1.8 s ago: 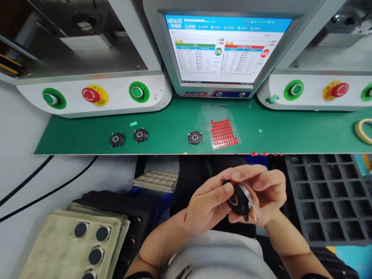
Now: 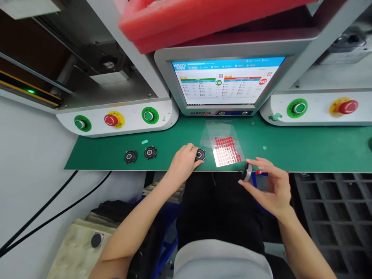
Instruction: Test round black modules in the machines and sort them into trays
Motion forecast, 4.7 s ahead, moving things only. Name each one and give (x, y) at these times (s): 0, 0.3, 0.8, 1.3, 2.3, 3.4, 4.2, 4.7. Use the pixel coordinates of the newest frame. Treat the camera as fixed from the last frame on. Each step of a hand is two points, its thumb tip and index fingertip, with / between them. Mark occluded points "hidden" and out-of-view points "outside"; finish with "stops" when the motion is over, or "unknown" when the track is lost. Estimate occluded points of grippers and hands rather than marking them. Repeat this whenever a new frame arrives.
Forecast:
round black module with silver rim: (246, 172) (258, 146) (258, 147) (259, 148) (257, 149) stops
round black module with silver rim: (199, 155) (194, 148) (184, 158) (130, 113) (191, 153) (192, 154) (190, 152) (155, 129)
round black module with silver rim: (109, 64) (109, 64) (109, 64) (109, 64) (109, 64) (94, 49) (144, 109) (170, 142)
left hand: (200, 161)/(200, 154) (202, 154)/(197, 146) (185, 165)/(184, 155) (135, 118)/(131, 106) (187, 156)/(189, 148) (102, 52)/(95, 42) (181, 153)/(183, 143) (154, 132)/(152, 119)
right hand: (243, 179)/(258, 167) (255, 153)/(253, 140) (254, 153)/(252, 141) (254, 153)/(256, 144) (254, 152)/(253, 144) (253, 152)/(255, 145) (253, 151)/(253, 141) (253, 151)/(253, 144)

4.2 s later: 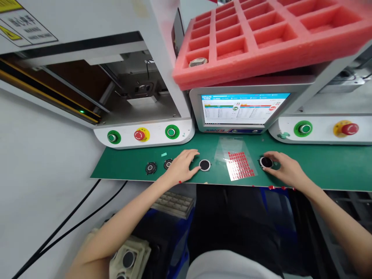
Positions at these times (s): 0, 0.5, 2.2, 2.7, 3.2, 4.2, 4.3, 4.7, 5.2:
round black module with silver rim: (266, 162) (266, 163) (338, 69) (338, 71) (338, 75) (338, 75) (338, 75) (338, 75) hidden
round black module with silver rim: (205, 165) (178, 144) hidden hidden (145, 87) (142, 91) (142, 91) (142, 91) hidden
round black module with silver rim: (168, 127) (188, 156) (188, 156) (188, 156) (188, 156) (208, 178) (214, 186) (227, 220) (236, 244)
left hand: (198, 166)/(200, 156) (179, 147)/(178, 136) unknown
right hand: (264, 166)/(263, 156) (264, 166)/(264, 159) (327, 73)/(332, 63) (327, 72)/(331, 72) (334, 73)/(334, 73) (230, 154)/(229, 162) (229, 174)/(228, 176) (236, 220)/(244, 227) (247, 242)/(256, 255)

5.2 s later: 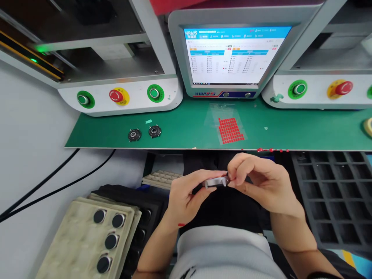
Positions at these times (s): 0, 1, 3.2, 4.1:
round black module with silver rim: (216, 182) (218, 173) (308, 172) (308, 172)
left hand: (213, 184)/(222, 175) (215, 178)/(223, 165) (222, 169)/(225, 167) (208, 160)/(212, 160)
right hand: (229, 183)/(237, 189) (232, 176)/(241, 187) (283, 145)/(292, 149) (249, 147)/(257, 154)

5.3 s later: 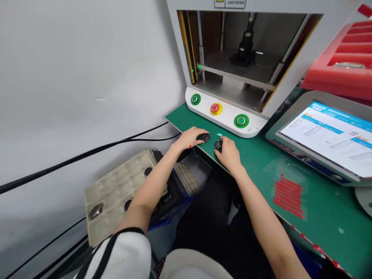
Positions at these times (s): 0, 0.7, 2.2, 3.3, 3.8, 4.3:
round black module with silver rim: (204, 137) (154, 166) (119, 177) (128, 191) stops
round black module with silver rim: (219, 145) (184, 159) (136, 167) (137, 183) stops
left hand: (203, 143)/(208, 135) (140, 165)/(170, 162) (119, 175)/(119, 174) (130, 192)/(128, 184) (129, 209)/(130, 204) (133, 210)/(134, 201)
right hand: (217, 150)/(218, 140) (185, 159)/(189, 152) (130, 167)/(135, 164) (134, 185)/(137, 180) (150, 174)/(148, 171) (150, 174)/(146, 171)

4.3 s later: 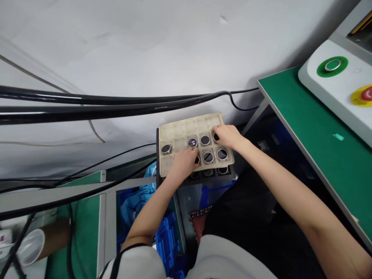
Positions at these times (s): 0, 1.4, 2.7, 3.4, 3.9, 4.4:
round black module with silver rim: (196, 160) (321, 177) outside outside outside outside
left hand: (196, 163)/(197, 156) (327, 188)/(318, 168) outside outside outside outside
right hand: (219, 139)/(214, 133) (338, 217)/(346, 220) outside outside unknown

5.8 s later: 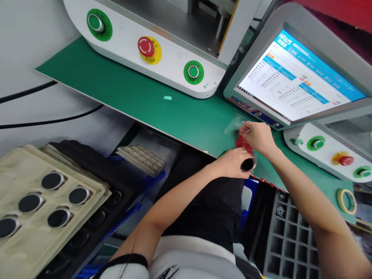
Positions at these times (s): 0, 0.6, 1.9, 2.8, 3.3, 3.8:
round black module with silver rim: (248, 164) (248, 165) (245, 211) (248, 229) (240, 222) (225, 208)
small red sticker: hidden hidden (261, 229) (250, 238) (241, 228) (225, 202)
left hand: (248, 172)/(254, 161) (248, 172)/(254, 160) (241, 223)/(257, 198) (240, 235)/(269, 223) (235, 233)/(256, 211) (229, 212)/(233, 202)
right hand: (243, 133)/(240, 133) (243, 131)/(239, 130) (262, 228)/(277, 224) (249, 241)/(265, 236) (247, 235)/(253, 215) (254, 210)/(262, 212)

